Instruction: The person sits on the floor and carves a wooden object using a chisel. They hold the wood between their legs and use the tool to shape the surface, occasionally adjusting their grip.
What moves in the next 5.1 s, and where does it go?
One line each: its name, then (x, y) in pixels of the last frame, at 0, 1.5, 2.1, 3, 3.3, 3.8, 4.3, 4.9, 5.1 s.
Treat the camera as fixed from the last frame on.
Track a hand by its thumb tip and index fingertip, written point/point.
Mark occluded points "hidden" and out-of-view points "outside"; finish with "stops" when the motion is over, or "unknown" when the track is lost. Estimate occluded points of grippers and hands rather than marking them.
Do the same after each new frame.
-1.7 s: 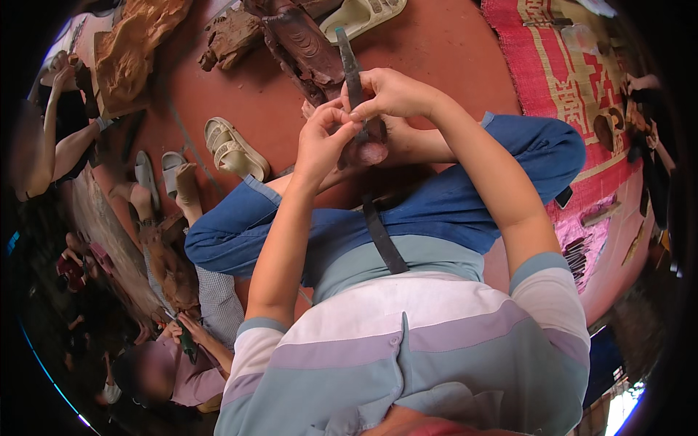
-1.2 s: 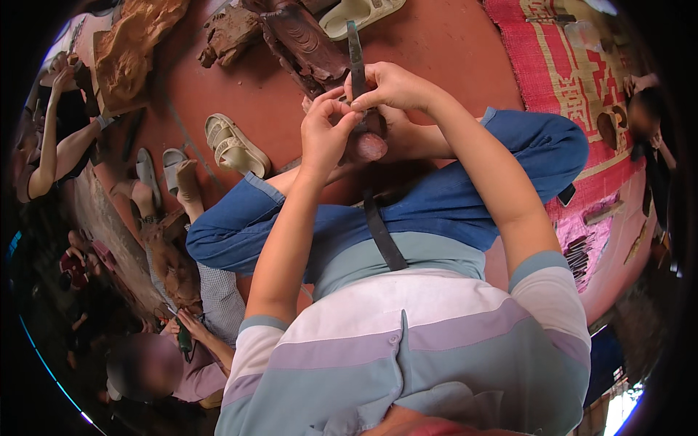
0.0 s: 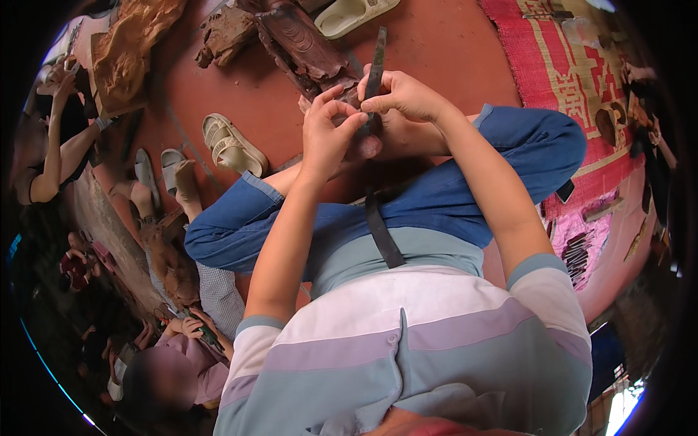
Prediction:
flat metal chisel: (375, 72) (382, 67) (377, 67) (397, 82) (398, 83) (390, 74) (376, 169) (298, 201) (309, 194)
left hand: (362, 120)/(353, 119) (444, 161)/(410, 97) (441, 164)/(400, 97) (445, 180)/(419, 112) (442, 185)/(426, 117) (437, 170)/(417, 106) (339, 167)/(334, 155) (333, 148)/(334, 133) (334, 137)/(332, 121)
right hand: (366, 113)/(364, 103) (372, 115)/(372, 107) (367, 114)/(370, 106) (382, 117)/(378, 112) (381, 118)/(382, 111) (379, 106)/(377, 101) (338, 178)/(347, 165) (280, 219)/(302, 207) (288, 203)/(310, 197)

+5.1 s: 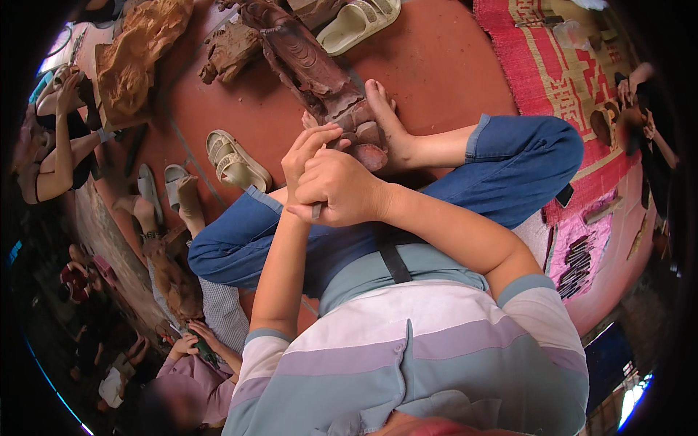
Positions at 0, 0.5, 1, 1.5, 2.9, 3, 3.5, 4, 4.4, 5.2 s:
flat metal chisel: (318, 207) (339, 202) (357, 206) (347, 209) (314, 205) (314, 210) (311, 210) hidden hidden hidden
left hand: (342, 152)/(339, 136) (340, 155)/(342, 134) (350, 160)/(348, 141) (348, 157)/(346, 142) (326, 157)/(332, 140) (325, 157)/(331, 140) (324, 153)/(326, 132) (341, 150)/(323, 127) (391, 145)/(373, 124) (381, 168)/(369, 136)
right hand: (297, 216)/(319, 210) (314, 209)/(338, 205) (330, 213)/(355, 210) (322, 213)/(347, 210) (294, 205)/(308, 201) (295, 209)/(308, 205) (291, 207)/(304, 204) (285, 172)/(296, 170) (257, 114)/(270, 114) (336, 78)/(351, 52)

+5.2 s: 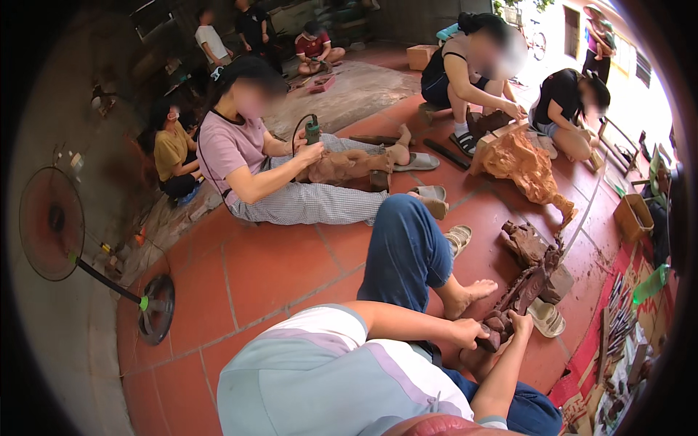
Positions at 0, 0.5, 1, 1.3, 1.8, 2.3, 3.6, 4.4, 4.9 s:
flat metal chisel: hidden hidden hidden hidden (511, 326) hidden (450, 326) (463, 321) (475, 316)
dark reddish-brown carved wooden statue: (523, 292) (520, 285) (517, 289) (518, 295) (519, 297) (516, 295) (478, 283) (493, 275) (494, 276)
left hand: (470, 348)/(488, 337) (469, 329)/(490, 314) (430, 324)/(440, 318) (402, 353)/(416, 363) (362, 337)/(373, 365) (479, 295)/(475, 300) (449, 294)/(459, 286) (461, 288)/(471, 280) (467, 290)/(469, 272)
right hand: (510, 311)/(523, 317) (501, 310)/(508, 320) (499, 311)/(502, 315) (499, 317)/(503, 320) (497, 320)/(503, 320) (500, 315)/(505, 320) (454, 294)/(460, 295) (476, 284)/(472, 291) (482, 285)/(479, 293)

